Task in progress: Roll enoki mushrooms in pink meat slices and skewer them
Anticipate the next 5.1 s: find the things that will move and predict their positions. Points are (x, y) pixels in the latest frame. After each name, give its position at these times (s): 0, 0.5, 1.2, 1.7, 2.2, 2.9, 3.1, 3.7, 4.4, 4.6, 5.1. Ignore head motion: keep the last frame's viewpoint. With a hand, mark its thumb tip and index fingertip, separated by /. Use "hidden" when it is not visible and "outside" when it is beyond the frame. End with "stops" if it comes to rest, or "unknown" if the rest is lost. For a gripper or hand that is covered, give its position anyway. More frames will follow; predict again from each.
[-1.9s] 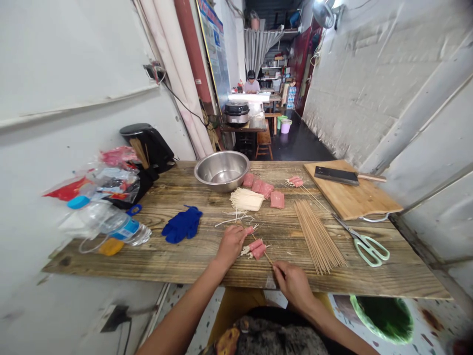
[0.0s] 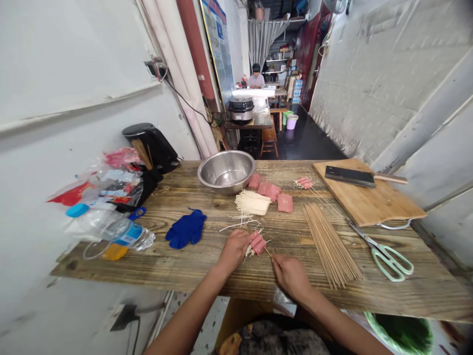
bamboo skewer: hidden hidden (331, 253) (277, 285) (278, 281) (276, 278) (275, 276) (273, 272) (270, 268) (269, 265) (267, 264)
left hand: (253, 240)/(260, 236) (255, 252)/(249, 237) (256, 253)/(256, 238) (255, 253)/(257, 241) stops
right hand: (275, 260)/(273, 268) (313, 246)/(313, 250) (332, 253)/(326, 251) (305, 317)/(293, 303) (305, 316)/(293, 303) (302, 311)/(291, 297) (300, 306)/(290, 295) (295, 300)/(286, 292) (289, 294)/(281, 287) (286, 291)/(279, 287) (285, 286)/(278, 285)

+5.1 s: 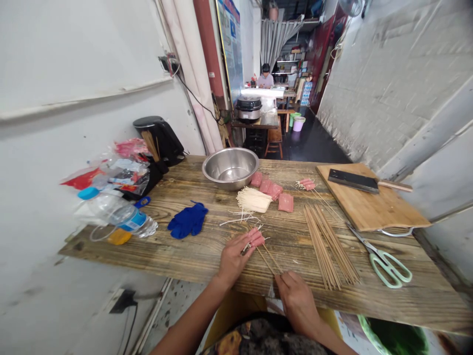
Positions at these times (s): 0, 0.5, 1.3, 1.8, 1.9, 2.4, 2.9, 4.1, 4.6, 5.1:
skewer of meat and enoki rolls: (257, 240) (257, 240) (260, 241) (334, 199) (352, 195) stops
meat and enoki roll: (253, 234) (253, 234) (255, 234) (331, 194) (350, 190) stops
bamboo skewer: (265, 259) (263, 257) (269, 258) (342, 219) (358, 214) stops
pink meat slice: (286, 201) (286, 201) (286, 201) (286, 201) (286, 201) (286, 201) (286, 203) (283, 206) (268, 241) (268, 241)
left hand: (254, 247)/(257, 238) (254, 247)/(258, 235) (254, 251)/(255, 239) (250, 249)/(249, 235) (250, 249)/(249, 236) (249, 248)/(253, 238) (245, 248)/(251, 237) stops
right hand: (280, 282)/(274, 281) (276, 276)/(272, 278) (286, 277)/(282, 268) (357, 236)/(352, 231) (369, 225)/(365, 223) (338, 243)/(334, 245) (287, 211)/(286, 211) (280, 209)/(276, 209) (270, 198)/(270, 200) (269, 199)/(271, 202)

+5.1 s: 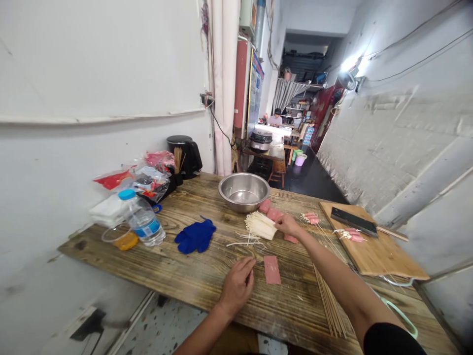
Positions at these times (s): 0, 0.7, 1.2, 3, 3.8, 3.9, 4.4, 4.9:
small bunch of enoki mushrooms: hidden (268, 229) (268, 230) (271, 237) (271, 246) (270, 248) (271, 267) (271, 271)
left hand: (249, 271)/(257, 261) (268, 237)/(274, 229) (268, 237)/(273, 232) (281, 244)/(271, 250) (273, 244)/(271, 242) (275, 247)/(272, 245) (280, 264)/(273, 265) (272, 269)/(274, 273)
right hand: (276, 226)/(278, 230) (272, 230)/(277, 228) (273, 224)/(276, 228) (277, 242)/(278, 243) (274, 245)/(271, 245) (275, 248)/(271, 246) (277, 269)/(270, 265) (276, 271)/(269, 272)

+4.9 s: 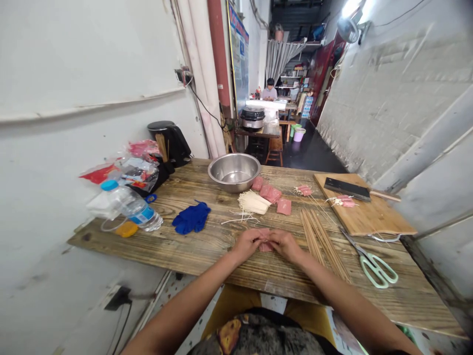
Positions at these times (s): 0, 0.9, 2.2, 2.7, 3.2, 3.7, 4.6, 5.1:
pink meat slice: (265, 244) (264, 236) stops
left hand: (264, 239)/(266, 242) (264, 249)/(269, 248) (265, 242)/(269, 243) (264, 242)/(270, 242) (267, 245)/(267, 244) (266, 242)/(267, 243) (264, 244)/(266, 241) (267, 238)/(265, 243)
right hand: (267, 240)/(261, 242) (269, 251)/(268, 249) (267, 241)/(267, 243) (269, 239)/(270, 243) (269, 237)/(270, 243) (268, 247)/(263, 244) (262, 241)/(266, 245) (264, 240)/(265, 242)

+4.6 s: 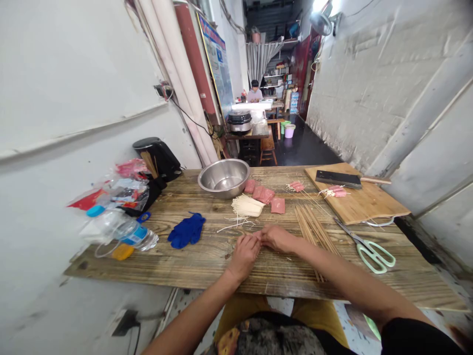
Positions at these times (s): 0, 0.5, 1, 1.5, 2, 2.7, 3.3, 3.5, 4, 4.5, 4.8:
left hand: (261, 246)/(263, 243) (264, 240)/(262, 245) (261, 241)/(258, 244) (260, 244)/(260, 242) (260, 245)/(263, 242) (261, 240)/(261, 242) (261, 238)/(264, 236) (262, 236)/(261, 241) (260, 235)/(261, 236) (262, 233)/(261, 238) (261, 236)/(262, 232)
right hand: (259, 243)/(264, 247) (260, 242)/(262, 243) (260, 242)/(262, 244) (261, 242)/(262, 242) (262, 242)/(261, 242) (263, 242)/(261, 241) (260, 238)/(261, 239) (260, 237)/(262, 237) (259, 236)/(261, 237) (260, 235)/(261, 234) (257, 233)/(262, 234)

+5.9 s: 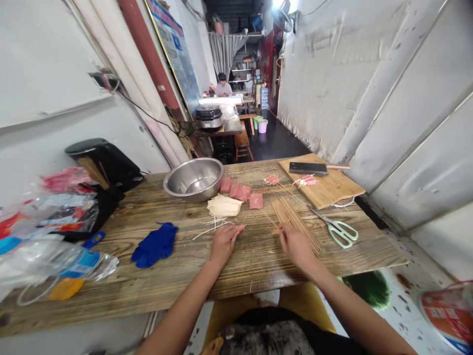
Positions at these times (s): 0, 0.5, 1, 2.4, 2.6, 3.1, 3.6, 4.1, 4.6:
pink meat slice: (239, 229) (240, 229) (240, 229) (239, 228) (239, 230) (262, 221) (280, 206) (279, 208) (277, 210)
small bunch of enoki mushrooms: hidden hidden hidden hidden hidden (257, 224) (276, 209) (273, 210) (271, 210)
bamboo skewer: (278, 227) (254, 249) (254, 246) (247, 237) (247, 237) (272, 228) (288, 214) hidden hidden
pink meat slice: (256, 200) (256, 200) (256, 200) (256, 200) (256, 200) (256, 200) (256, 200) (253, 200) (243, 217)
left hand: (240, 232)/(245, 227) (240, 231)/(245, 227) (240, 231)/(245, 227) (241, 230)/(246, 228) (242, 232)/(246, 229) (247, 233)/(249, 223) (242, 237)/(245, 231) (240, 238)/(246, 232) (226, 241)/(232, 231)
right hand: (283, 232)/(280, 230) (264, 261)/(263, 264) (263, 259)/(261, 261) (253, 243)/(251, 245) (254, 244)/(253, 246) (277, 231)/(274, 233) (280, 213)/(282, 214) (255, 204)/(256, 209) (245, 223)/(244, 226)

